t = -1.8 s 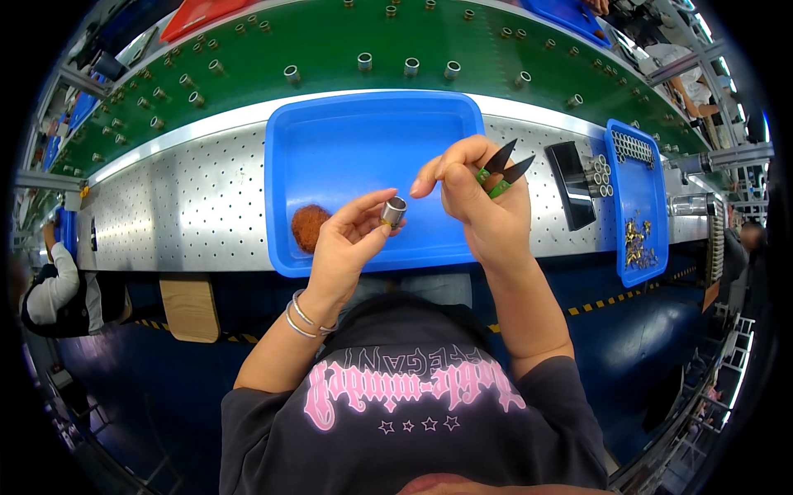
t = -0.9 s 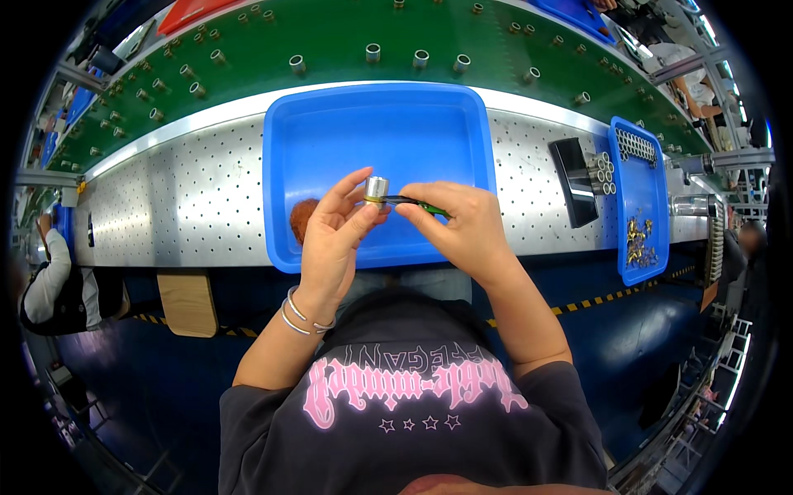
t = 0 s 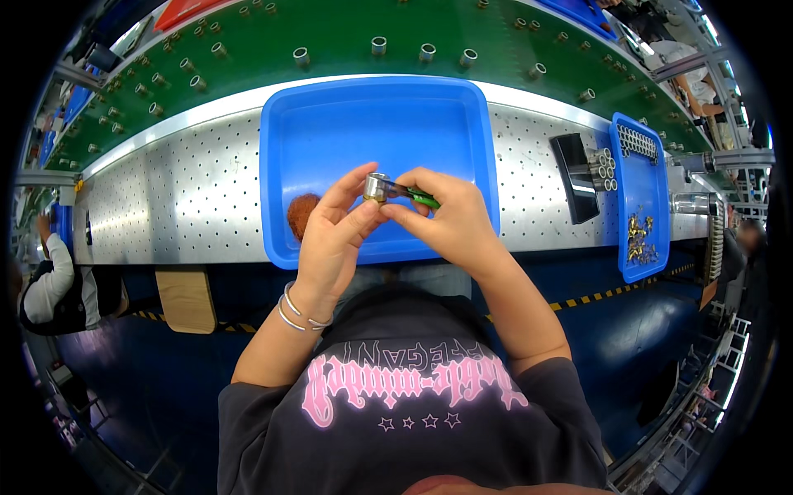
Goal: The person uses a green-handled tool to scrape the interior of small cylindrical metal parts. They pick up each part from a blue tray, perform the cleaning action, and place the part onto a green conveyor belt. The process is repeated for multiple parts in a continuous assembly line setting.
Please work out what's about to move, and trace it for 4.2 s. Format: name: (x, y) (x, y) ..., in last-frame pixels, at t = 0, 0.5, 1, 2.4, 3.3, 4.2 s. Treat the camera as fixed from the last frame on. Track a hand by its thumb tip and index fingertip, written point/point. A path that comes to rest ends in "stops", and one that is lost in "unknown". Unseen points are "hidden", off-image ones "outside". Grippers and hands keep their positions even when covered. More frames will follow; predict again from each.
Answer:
green-handled snips: (411, 194) (430, 193) (413, 199) (418, 204) (417, 208) (429, 197)
right hand: (393, 209)/(401, 194) (409, 202)/(414, 191) (408, 203)/(404, 184) (403, 206)/(406, 194) stops

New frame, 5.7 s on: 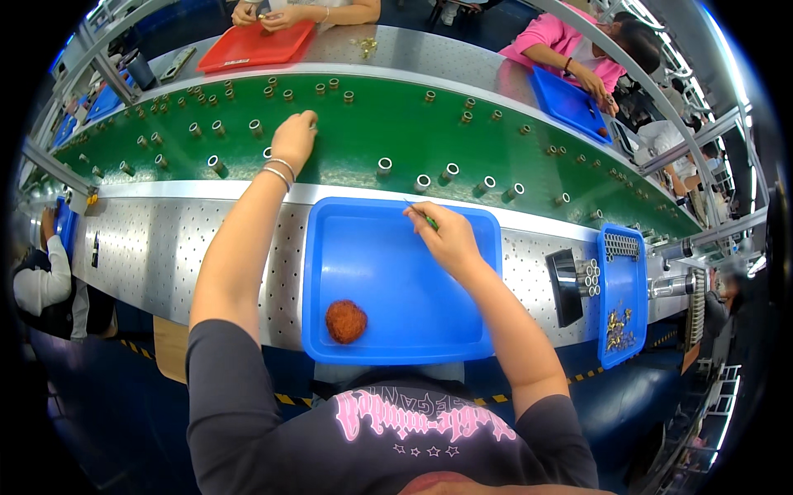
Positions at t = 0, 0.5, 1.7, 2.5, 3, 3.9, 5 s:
green-handled snips: (425, 217) (414, 301) (474, 306) (492, 314) (565, 307) (533, 289) (446, 296)
silver cylindrical metal part: (312, 125) (411, 306) (473, 342) (504, 336) (568, 307) hidden hidden
silver cylindrical metal part: (255, 127) (255, 127) (255, 127) (255, 127) (255, 127) (255, 127) (400, 293)
left hand: (311, 130)/(312, 121) (401, 303)/(414, 261) (415, 330)/(415, 297) (466, 316)/(470, 294) (445, 307)/(450, 293) (285, 151)/(286, 143) (390, 277)/(404, 266)
right hand: (411, 218)/(410, 212) (411, 303)/(407, 292) (454, 304)/(451, 302) (471, 314)/(469, 311) (549, 292)/(546, 291) (522, 276)/(520, 270) (418, 294)/(420, 276)

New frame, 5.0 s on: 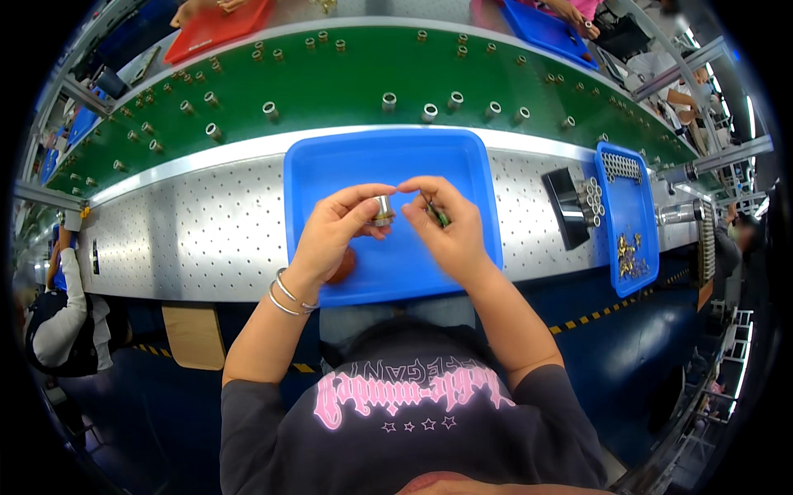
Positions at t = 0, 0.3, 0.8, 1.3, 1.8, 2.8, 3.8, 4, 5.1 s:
green-handled snips: (436, 210) (443, 223) (464, 232) (466, 239) (455, 239) (454, 230) (454, 246) (474, 227) (477, 237)
silver cylindrical metal part: (383, 209) (406, 247) (419, 240) (421, 247) (412, 251) (418, 248) (417, 251) (419, 255) (417, 262)
left hand: (374, 200)/(389, 189) (402, 232)/(409, 210) (415, 256)/(402, 216) (403, 249)/(413, 230) (416, 266)/(405, 222) (388, 260)/(389, 241) (412, 267)/(408, 231) (413, 270)/(410, 235) (412, 280)/(404, 230)
right hand: (405, 212)/(406, 194) (415, 234)/(410, 234) (432, 239)/(428, 235) (435, 245)/(431, 241) (419, 249)/(418, 229) (425, 238)/(424, 244) (425, 247)/(421, 246) (442, 230)/(439, 228) (445, 252)/(448, 250)

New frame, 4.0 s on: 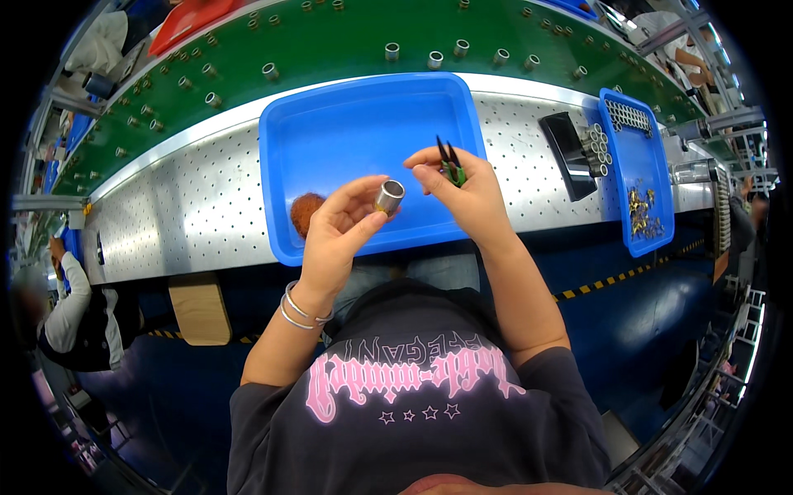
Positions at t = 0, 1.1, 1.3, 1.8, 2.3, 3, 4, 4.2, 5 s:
green-handled snips: (452, 166) (455, 176) (459, 176) (444, 177) (433, 172) (430, 168) (426, 209) (413, 209) (442, 182)
silver cylindrical metal part: (389, 198) (387, 207) (382, 200) (380, 195) (378, 194) (385, 193) (371, 186) stops
left hand: (386, 216)/(382, 179) (385, 226)/(377, 176) (377, 215)/(377, 176) (371, 209)/(378, 175) (372, 206)/(377, 173) (382, 207)/(383, 173) (370, 200)/(365, 165) (369, 202)/(365, 168) (357, 194)/(372, 168)
right hand: (415, 170)/(413, 169) (419, 194)/(425, 193) (417, 192)/(423, 188) (404, 191)/(407, 188) (394, 184)/(396, 184) (391, 180)/(393, 175) (397, 212)/(398, 197) (392, 216)/(395, 201) (409, 179)/(410, 177)

